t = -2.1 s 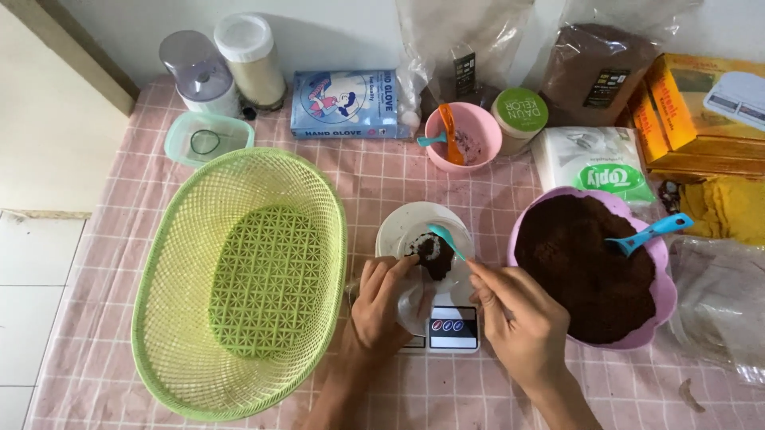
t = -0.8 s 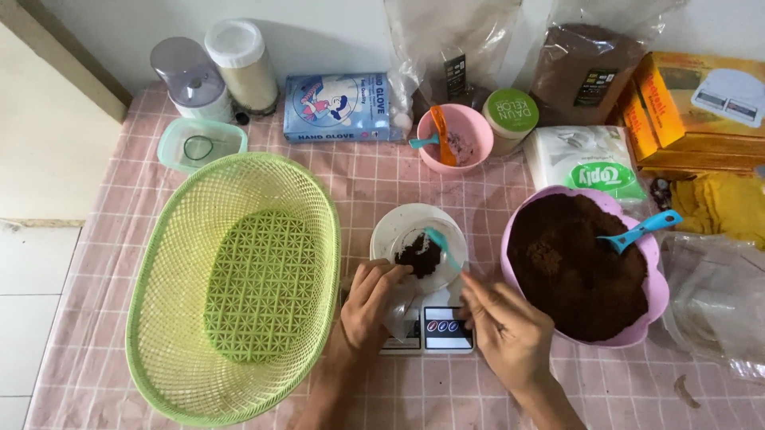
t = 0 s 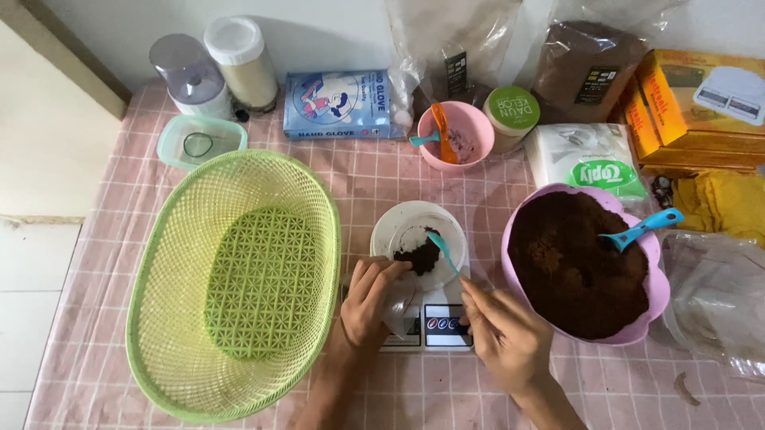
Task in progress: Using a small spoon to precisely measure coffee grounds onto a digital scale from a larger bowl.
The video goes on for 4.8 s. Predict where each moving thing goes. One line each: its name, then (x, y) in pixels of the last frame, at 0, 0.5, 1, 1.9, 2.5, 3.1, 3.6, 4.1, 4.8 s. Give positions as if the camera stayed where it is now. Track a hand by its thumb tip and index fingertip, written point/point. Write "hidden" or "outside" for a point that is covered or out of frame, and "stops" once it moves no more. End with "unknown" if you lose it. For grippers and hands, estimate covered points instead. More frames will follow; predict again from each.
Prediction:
small teal plastic spoon: (448, 257) (445, 267) (444, 267) (445, 270) (425, 311) (446, 283) (437, 273) (444, 266) (439, 276)
small clear plastic bag: (400, 308) (399, 309) (400, 301) (397, 297) (391, 296) (393, 291) (391, 278) (396, 285) (395, 294)
clear plastic cup: (421, 244) (421, 244) (421, 244) (421, 244) (421, 244) (421, 244) (421, 244) (437, 251) (437, 255)
left hand: (419, 297)/(406, 266) (416, 300)/(400, 265) (418, 284)/(401, 264) (427, 287)/(388, 252) (417, 296)/(380, 247) (410, 282)/(378, 247) (408, 270)/(388, 235) (412, 278)/(406, 244) (410, 273)/(407, 249)
right hand: (465, 308)/(461, 290) (463, 299)/(459, 280) (471, 288)/(462, 273) (478, 291)/(463, 276) (453, 328)/(440, 314) (475, 313)/(465, 292) (468, 294)/(450, 276) (487, 296)/(458, 274) (477, 313)/(457, 286)

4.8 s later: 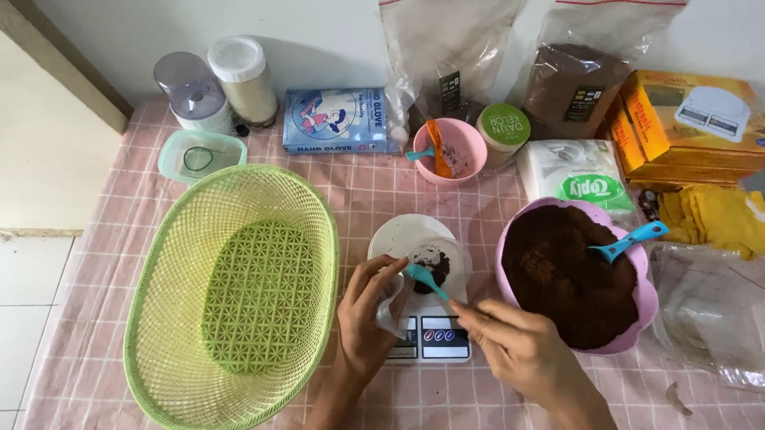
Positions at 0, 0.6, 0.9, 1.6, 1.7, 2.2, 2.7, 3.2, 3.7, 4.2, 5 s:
small teal plastic spoon: (435, 288) (450, 278) (446, 281) (435, 294) (437, 290) (442, 284) (452, 285) (443, 310) (405, 312) (461, 270) (439, 291)
left hand: (407, 285)/(403, 261) (407, 283)/(403, 263) (408, 285)/(402, 262) (410, 288)/(401, 262) (410, 290)/(400, 261) (408, 294)/(400, 260) (410, 294)/(390, 260) (415, 300)/(390, 259) (412, 298)/(395, 268) (400, 282)/(385, 262) (404, 282)/(393, 259)
right hand: (472, 325)/(453, 298) (480, 328)/(467, 305) (473, 327)/(467, 303) (459, 314)/(452, 297) (462, 310)/(453, 295) (476, 308)/(467, 290) (483, 307)/(474, 291) (482, 327)/(468, 314) (435, 340)/(410, 313) (497, 279)/(484, 269) (470, 311)/(459, 291)

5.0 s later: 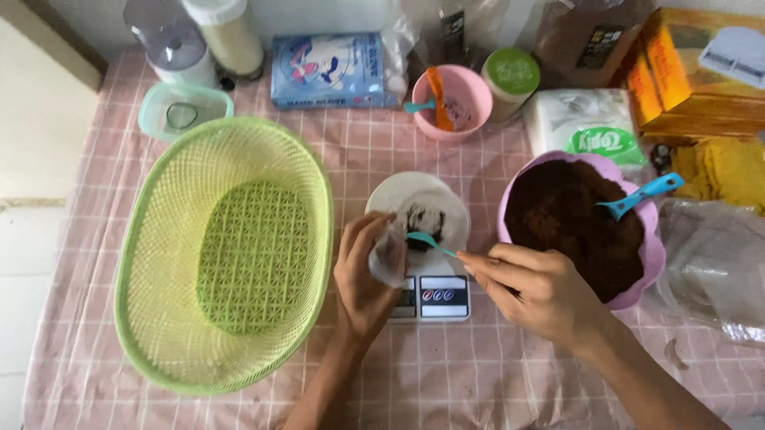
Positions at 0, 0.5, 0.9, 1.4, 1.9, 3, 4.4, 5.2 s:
small teal plastic spoon: (440, 248) (458, 238) (458, 234) (458, 238) (446, 256) (452, 254) (450, 261) (447, 254)
small clear plastic bag: (388, 254) (393, 260) (394, 263) (392, 263) (393, 264) (394, 267) (401, 277) (397, 272)
clear plastic cup: (428, 221) (441, 229) (440, 227) (442, 229) (443, 231) (443, 233) (437, 227) (434, 219)
left hand: (403, 240)/(392, 216) (405, 243)/(406, 223) (409, 249)/(406, 222) (408, 246)/(407, 220) (411, 249)/(411, 222) (410, 249)/(411, 221) (417, 254)/(412, 227) (421, 261)/(404, 221)
right hand: (473, 268)/(461, 247) (482, 272)/(472, 256) (482, 276)/(477, 259) (477, 287)/(475, 266) (469, 286)/(462, 266) (479, 289)/(466, 268) (475, 290)/(471, 270) (474, 285)/(462, 266)

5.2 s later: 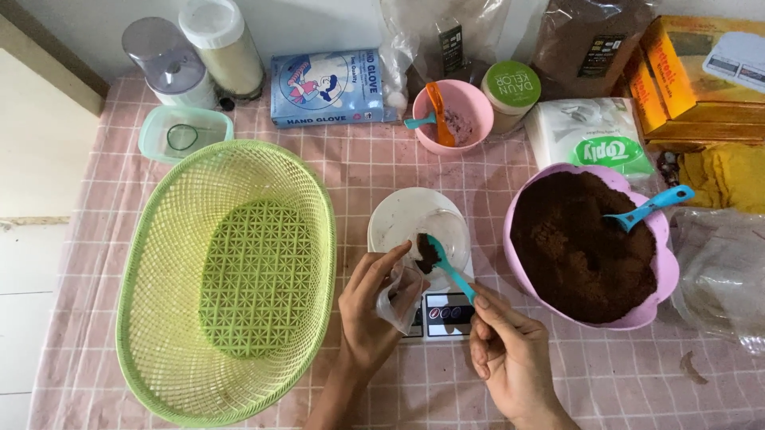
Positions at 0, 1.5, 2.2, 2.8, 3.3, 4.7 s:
small teal plastic spoon: (452, 274) (448, 316) (404, 326) (466, 260) (457, 259) (472, 261)
small clear plastic bag: (402, 296) (398, 299) (396, 306) (388, 286) (394, 290) (401, 296)
left hand: (425, 283)/(407, 244) (424, 298)/(395, 251) (424, 299)/(401, 260) (406, 271)/(382, 246) (407, 272)/(400, 243) (414, 275)/(410, 252)
right hand: (480, 305)/(467, 285) (490, 337)/(471, 320) (452, 364)/(423, 334) (498, 293)/(490, 271) (493, 294)/(478, 271) (493, 296)/(486, 276)

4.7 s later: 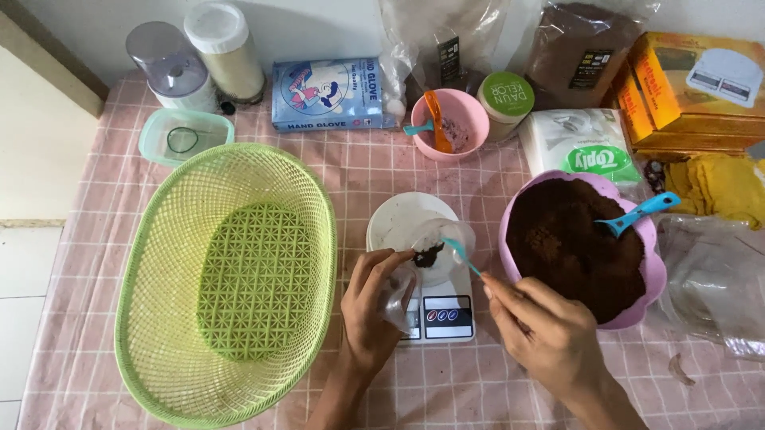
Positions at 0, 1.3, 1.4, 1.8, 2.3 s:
small teal plastic spoon: (469, 263) (449, 270) (457, 272) (458, 303) (412, 311)
right hand: (489, 297)/(482, 277) (479, 297)/(469, 283) (489, 300)/(479, 285) (494, 313)/(480, 305) (446, 340)/(425, 313)

